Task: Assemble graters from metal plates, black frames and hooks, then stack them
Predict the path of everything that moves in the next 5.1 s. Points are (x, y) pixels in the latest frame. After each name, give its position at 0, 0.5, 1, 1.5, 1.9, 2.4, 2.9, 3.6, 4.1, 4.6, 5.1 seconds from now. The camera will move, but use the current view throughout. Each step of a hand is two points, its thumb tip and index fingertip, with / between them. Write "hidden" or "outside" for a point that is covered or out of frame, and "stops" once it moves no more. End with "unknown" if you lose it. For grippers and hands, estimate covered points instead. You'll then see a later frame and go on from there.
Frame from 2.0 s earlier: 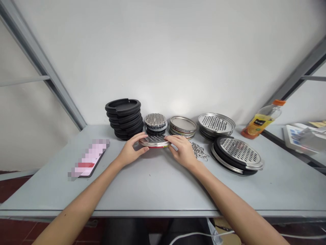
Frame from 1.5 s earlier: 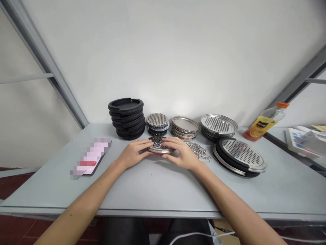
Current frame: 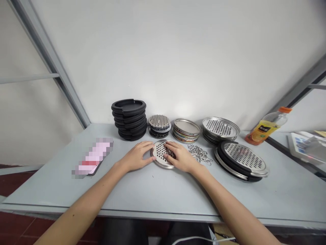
perforated metal plate with red underside: (165, 154) (171, 152) (171, 152) (171, 152) (171, 152) (175, 151) (174, 144) (162, 150) (162, 152) stops
round black plastic frame: (129, 106) (129, 106) (126, 105) (109, 101) (143, 140) (143, 156) (148, 155) (150, 153) (149, 153) (149, 155) (154, 156)
left hand: (156, 158)/(158, 145) (125, 123)/(124, 111) (119, 113)/(122, 108) (108, 113)/(113, 108) (126, 156)/(142, 148) (138, 168)/(146, 158) (154, 154)/(154, 154) (152, 146)/(154, 146) (153, 158)/(155, 144) (152, 166)/(155, 143) (151, 170)/(154, 141)
right hand: (165, 155)/(163, 145) (168, 154)/(166, 144) (168, 154)/(166, 144) (169, 152)/(168, 147) (172, 148)/(174, 148) (167, 171)/(165, 146) (170, 154)/(168, 145) (160, 166)/(156, 157) (168, 151)/(167, 145) (167, 160)/(165, 144) (168, 172)/(164, 145)

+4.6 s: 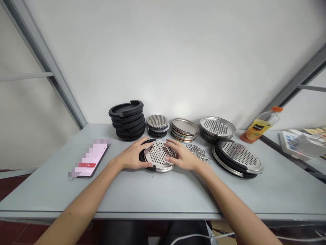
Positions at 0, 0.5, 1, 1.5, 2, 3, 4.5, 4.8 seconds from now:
round black plastic frame: (148, 155) (153, 156) stops
right hand: (166, 160)/(164, 144) (167, 172)/(163, 145) (169, 172)/(165, 141) (168, 171)/(164, 144) (166, 171)/(163, 143) (169, 168)/(165, 144) (166, 169)/(163, 143) (165, 169)/(163, 143)

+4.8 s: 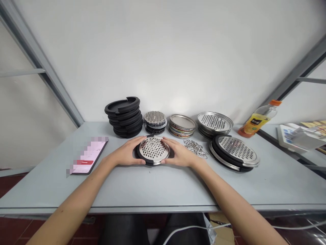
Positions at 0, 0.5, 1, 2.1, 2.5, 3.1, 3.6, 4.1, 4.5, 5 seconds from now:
perforated metal plate with red underside: (154, 150) (154, 149) (153, 148) (157, 126) hidden hidden hidden hidden hidden hidden
round black plastic frame: (152, 151) (152, 151) (152, 150) (153, 140) (154, 151) (152, 157) (149, 156) (149, 155) (152, 149) (152, 151)
left hand: (145, 164)/(147, 137) (145, 168)/(149, 140) (146, 164)/(148, 140) (145, 146)/(140, 125) (150, 166)/(151, 135) (149, 163)/(151, 142) (142, 142)/(141, 134) (146, 148)/(145, 137) (148, 160)/(148, 140) (148, 161)/(150, 144)
right hand: (162, 165)/(160, 139) (161, 164)/(160, 139) (161, 160)/(160, 138) (167, 140)/(166, 140) (166, 142)/(166, 149) (159, 171)/(157, 142) (164, 162)/(163, 140) (153, 179)/(151, 148) (167, 160)/(168, 140) (166, 163)/(168, 141)

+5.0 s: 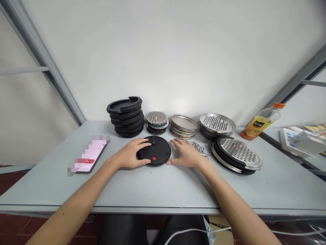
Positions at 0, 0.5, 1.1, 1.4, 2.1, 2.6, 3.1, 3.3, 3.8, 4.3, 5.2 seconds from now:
round black plastic frame: (154, 151) (156, 152) (156, 152) (156, 152) (159, 154) (164, 154) stops
small metal hook: hidden hidden (174, 144) (177, 141) (176, 136) (174, 140) (174, 139) (170, 142) (169, 142) (167, 142) (176, 138)
left hand: (149, 162)/(152, 144) (149, 163)/(153, 146) (149, 162)/(153, 147) (149, 162)/(153, 147) (153, 155)/(156, 146) (163, 162)/(164, 144) (164, 148)/(164, 143) (166, 147)/(168, 143) (167, 147)/(169, 147) (165, 144)/(167, 145) (159, 145)/(160, 140)
right hand: (167, 164)/(169, 141) (178, 143)/(172, 138) (176, 145)/(175, 145) (177, 142)/(175, 144) (177, 134)/(175, 134) (175, 137)/(172, 133) (174, 135)/(172, 132) (172, 137)/(169, 135) (172, 138)/(169, 135) (171, 140)/(167, 136) (176, 135)/(171, 133)

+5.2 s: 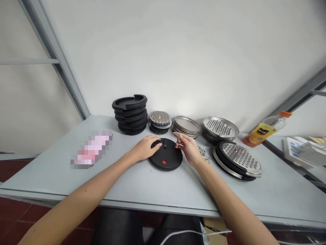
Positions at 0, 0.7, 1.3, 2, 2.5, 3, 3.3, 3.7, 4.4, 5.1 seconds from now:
round black plastic frame: (165, 154) (164, 156) (162, 160) (162, 160) (160, 157) stops
small metal hook: (178, 139) (167, 135) (161, 141) (161, 140) (159, 138) stops
left hand: (161, 144)/(162, 140) (158, 146)/(160, 141) (160, 145)/(160, 138) (167, 154)/(162, 140) (164, 150)/(161, 138) (164, 150)/(160, 139) (164, 146)/(160, 137) (162, 145)/(163, 136) stops
right hand: (178, 135)/(174, 133) (168, 136)/(165, 133) (166, 142)/(161, 140) (166, 142)/(161, 140) (165, 139)/(160, 137) (166, 141)/(160, 138) (167, 141)/(160, 139) (167, 141)/(162, 138) stops

